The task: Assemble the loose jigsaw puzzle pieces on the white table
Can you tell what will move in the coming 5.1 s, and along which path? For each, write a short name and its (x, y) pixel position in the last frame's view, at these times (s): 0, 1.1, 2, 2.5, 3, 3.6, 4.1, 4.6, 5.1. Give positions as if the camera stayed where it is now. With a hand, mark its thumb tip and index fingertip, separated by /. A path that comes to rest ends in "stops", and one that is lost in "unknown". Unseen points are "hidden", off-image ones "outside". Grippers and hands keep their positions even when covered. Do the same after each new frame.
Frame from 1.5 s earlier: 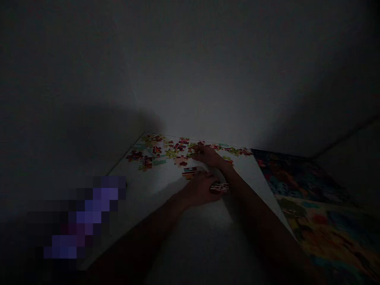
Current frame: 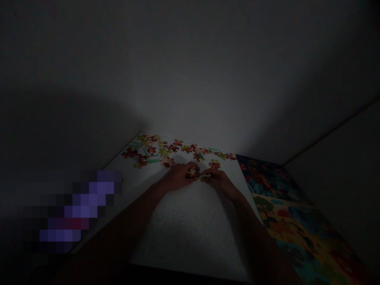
stack of puzzle pieces: (192, 173) (198, 175) (202, 173) (200, 176) (200, 177) (198, 175) (198, 171) stops
teal and green puzzle piece: (213, 150) (213, 150) (213, 150) (213, 150) (212, 151) (211, 151) (215, 156) (214, 167) (211, 169)
right hand: (203, 179)/(201, 175) (199, 178)/(201, 172) (198, 178)/(200, 174) (221, 160)/(219, 157) (210, 151)/(208, 148) (211, 157)/(212, 152) (213, 156)/(214, 153) (212, 171)/(216, 168) (211, 170)/(212, 166)

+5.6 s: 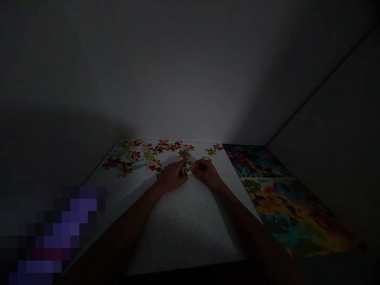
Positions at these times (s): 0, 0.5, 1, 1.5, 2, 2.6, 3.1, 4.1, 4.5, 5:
stack of puzzle pieces: (186, 168) (186, 167) (187, 167) (188, 167) (188, 169) (194, 176) stops
lime green puzzle piece: (211, 151) (211, 151) (203, 155) (202, 155) (202, 155) (202, 155) hidden hidden hidden hidden
red patterned puzzle piece: (218, 147) (218, 147) (218, 147) (211, 151) (211, 153) hidden hidden hidden hidden hidden
dark red puzzle piece: hidden hidden hidden hidden hidden (178, 145) (178, 145) (178, 145) (180, 149) (193, 152)
left hand: (184, 175)/(188, 159) (186, 172)/(188, 159) (183, 173)/(188, 160) (186, 172)/(190, 160) (186, 174)/(187, 163) (193, 181)/(196, 174) (193, 187)/(196, 178) stops
right hand: (192, 170)/(194, 166) (192, 167)/(196, 166) (208, 156)/(207, 155) (212, 153)/(211, 152) (216, 160)/(211, 158) (207, 162)/(208, 159) (182, 157)/(188, 152) (192, 148)/(192, 143) (181, 152)/(179, 152) (196, 147)/(194, 144)

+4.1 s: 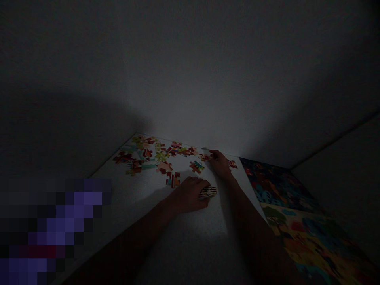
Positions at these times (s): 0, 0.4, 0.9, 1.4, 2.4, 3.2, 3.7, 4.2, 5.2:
stack of puzzle pieces: (208, 192) (210, 192) (209, 192) (210, 194) (209, 195) (209, 194) (207, 188) (203, 180) (206, 185)
dark red puzzle piece: (192, 151) (195, 155) (207, 160) hidden hidden hidden hidden hidden hidden
green and red puzzle piece: (184, 151) (184, 151) (184, 151) (185, 154) hidden hidden hidden (194, 158) (194, 158)
red striped puzzle piece: (172, 151) (172, 151) (172, 151) (172, 151) (173, 151) (178, 158) (181, 157) (212, 163) (213, 187)
left hand: (208, 201)/(210, 191) (207, 201)/(210, 191) (208, 201)/(209, 191) (210, 202)/(211, 191) (208, 204)/(210, 194) (209, 202)/(210, 192) (207, 196)/(208, 186) (204, 186)/(203, 176) (206, 193)/(209, 175)
right hand: (207, 157)/(208, 151) (195, 159)/(193, 158) (212, 157)/(210, 153) (187, 161)/(186, 155) (175, 157)/(171, 154) (178, 164)/(181, 155) (183, 162)/(186, 156) (214, 161)/(215, 156) (212, 191)/(211, 183)

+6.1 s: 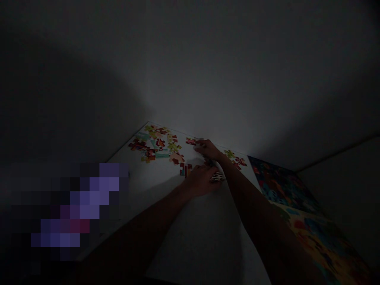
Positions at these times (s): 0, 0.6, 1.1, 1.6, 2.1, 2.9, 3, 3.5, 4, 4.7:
stack of puzzle pieces: (217, 177) (215, 177) (215, 172) (214, 175) (216, 177) (221, 189) hidden hidden hidden (217, 182)
pink and red puzzle piece: (191, 141) (192, 142) (218, 154) (230, 181) (225, 180) hidden hidden hidden hidden hidden
yellow-green puzzle piece: hidden hidden hidden (172, 139) (172, 139) (172, 139) (172, 139) (174, 140) (182, 141) (212, 143)
left hand: (220, 184)/(219, 174) (218, 183)/(217, 175) (219, 179)/(218, 172) (217, 183)/(219, 169) (219, 185)/(220, 171) (224, 196)/(222, 189) (222, 196)/(223, 189) (222, 194)/(228, 181) (219, 195)/(220, 189) (221, 190)/(221, 181)
right hand: (195, 149)/(195, 143) (190, 147)/(196, 143) (221, 158)/(221, 151) (231, 181)/(230, 178) (222, 186)/(223, 178) (181, 150)/(181, 147) (178, 147)/(181, 145) (175, 145)/(173, 143) (183, 145)/(184, 142) (211, 144)/(212, 146)

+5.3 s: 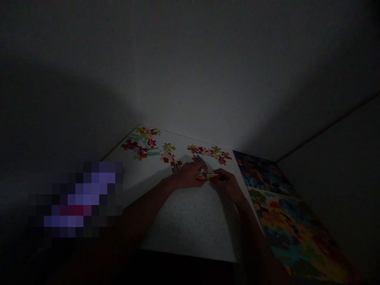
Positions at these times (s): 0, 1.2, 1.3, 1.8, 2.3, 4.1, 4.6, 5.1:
teal and red puzzle piece: (154, 153) (154, 153) (154, 153) (154, 153) (154, 153) (154, 153) (153, 153) (168, 146)
right hand: (211, 178)/(212, 176) (207, 180)/(209, 172) (207, 180)/(209, 173) (206, 180)/(208, 173) (212, 164)/(212, 162) (165, 164)/(163, 151) (153, 158)/(153, 149) (171, 147)/(175, 143)

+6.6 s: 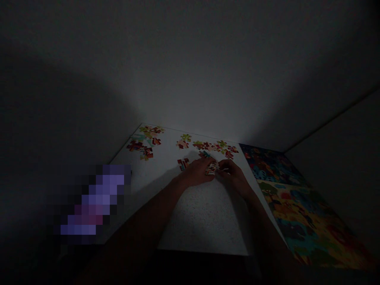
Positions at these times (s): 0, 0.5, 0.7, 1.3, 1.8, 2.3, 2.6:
red and white puzzle piece: (156, 141) (156, 141) (156, 141) (158, 143) (159, 143) (160, 141) (173, 134)
left hand: (213, 177)/(216, 162) (213, 177)/(217, 171) (212, 176)/(217, 166) (215, 179)/(217, 164) (217, 179)/(217, 164) (213, 177)/(213, 164) (211, 175)/(213, 164)
right hand: (218, 170)/(220, 166) (181, 144)/(179, 141) (159, 150)/(156, 144) (155, 145)/(159, 143) (155, 147)/(162, 143) (160, 146)/(164, 142) (173, 137)/(174, 132)

